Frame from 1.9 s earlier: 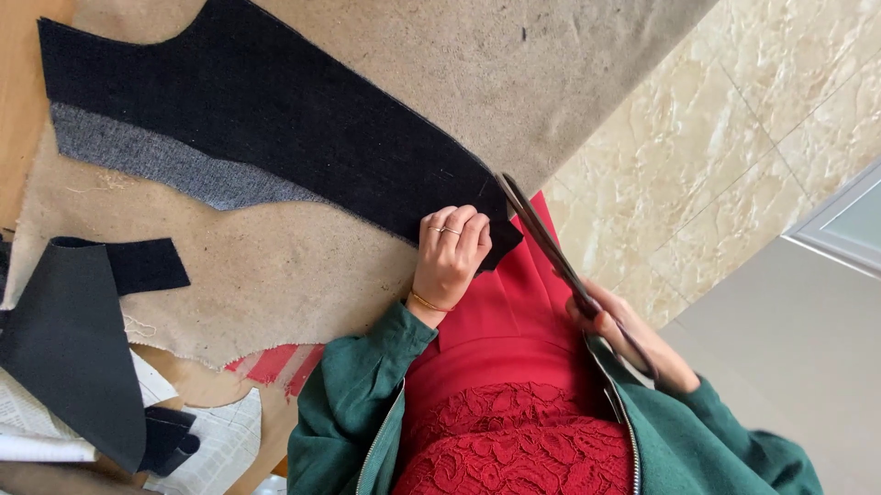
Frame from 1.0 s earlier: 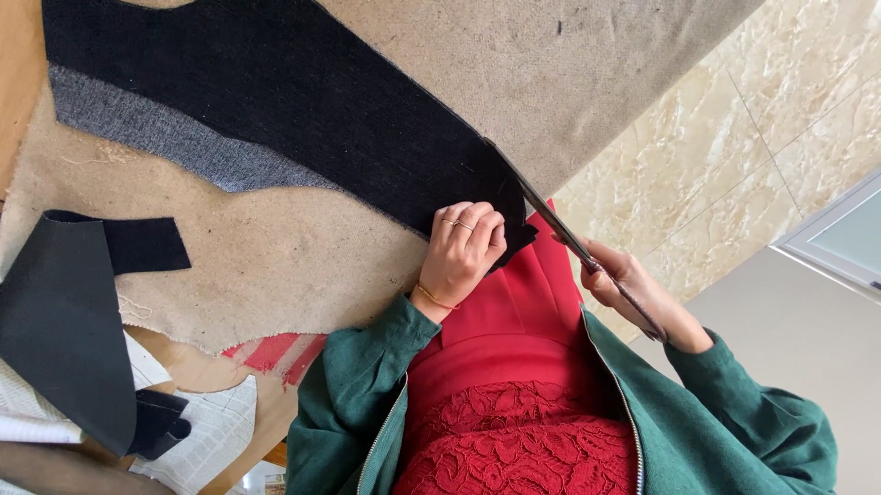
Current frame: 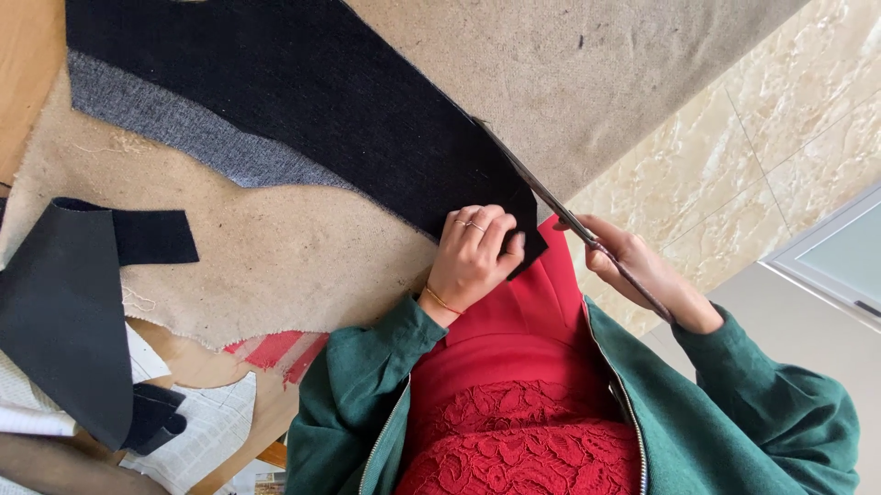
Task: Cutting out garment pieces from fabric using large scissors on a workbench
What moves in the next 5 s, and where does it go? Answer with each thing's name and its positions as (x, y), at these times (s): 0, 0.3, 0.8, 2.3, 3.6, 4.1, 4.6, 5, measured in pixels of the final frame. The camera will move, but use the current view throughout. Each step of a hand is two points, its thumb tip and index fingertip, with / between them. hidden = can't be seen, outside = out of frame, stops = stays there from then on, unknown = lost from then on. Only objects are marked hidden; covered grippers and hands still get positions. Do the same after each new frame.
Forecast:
large tailor's scissors: (571, 221) (572, 213) (553, 202) (465, 122) (463, 110) (460, 101) (459, 99) (453, 97)
left hand: (519, 232)/(512, 223) (524, 187)/(486, 176) (488, 184)/(481, 180) (466, 201)/(466, 196) stops
right hand: (585, 251)/(561, 226) (597, 247)/(560, 230) (570, 236)/(544, 210) (478, 142)/(480, 170) (471, 137)/(472, 152) (464, 126)/(468, 131) (467, 123)/(473, 135) (455, 124)/(470, 127)

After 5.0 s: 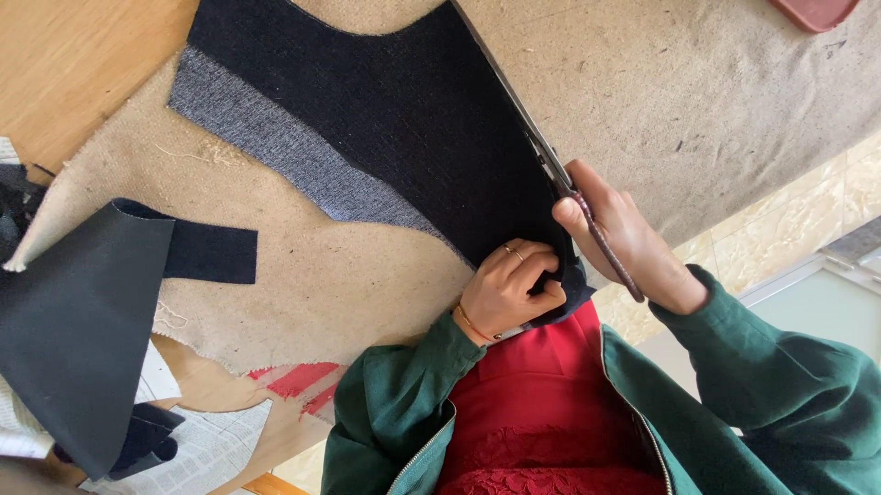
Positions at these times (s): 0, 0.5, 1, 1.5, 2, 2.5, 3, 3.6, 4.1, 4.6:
large tailor's scissors: (555, 168) (556, 165) (553, 159) outside outside stops
navy fabric panel with grey facing: (395, 135) (395, 134) (398, 135) (439, 172) (453, 158) (561, 243) (432, 247) (296, 210) stops
dark grey lining piece: (90, 319) (90, 319) (90, 319) (90, 319) (90, 319) (90, 319) (90, 319) (86, 353) (268, 391) (331, 333)
left hand: (549, 274)/(555, 270) (550, 274)/(556, 271) (550, 276)/(555, 272) (567, 277)/(556, 271) (542, 279)/(504, 246) (606, 411)/(589, 369) (316, 472)/(309, 440) (91, 471)/(64, 485) outside (271, 449)/(281, 450)
right hand: (559, 197)/(558, 196) (567, 195)/(564, 209) (561, 183)/(561, 200) (535, 1)/outside (570, 147)/(570, 76) (725, 277)/(564, 236) (545, 220)/(513, 173) (331, 346)/(286, 337) (325, 297)/(286, 347) (450, 260)/(445, 280)

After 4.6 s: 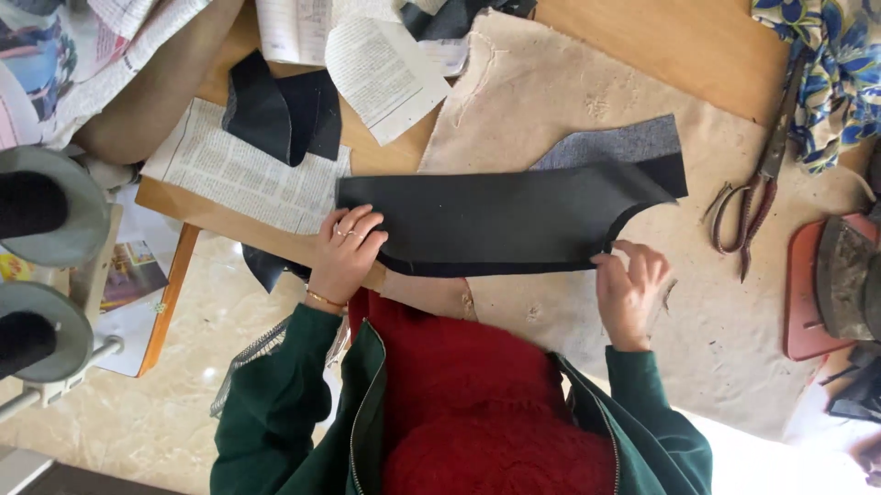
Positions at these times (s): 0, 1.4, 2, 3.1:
small navy fabric piece: (279, 113) (283, 118) (520, 211) (582, 192)
curved dark fabric piece: outside outside outside (585, 262)
left hand: (383, 226)/(385, 235) (235, 118)/(245, 108) (447, 230)/(459, 235) (556, 275)/(588, 262)
right hand: (610, 253)/(602, 258) (637, 207)/(678, 180) (568, 218)/(574, 192) (653, 235)/(597, 204)

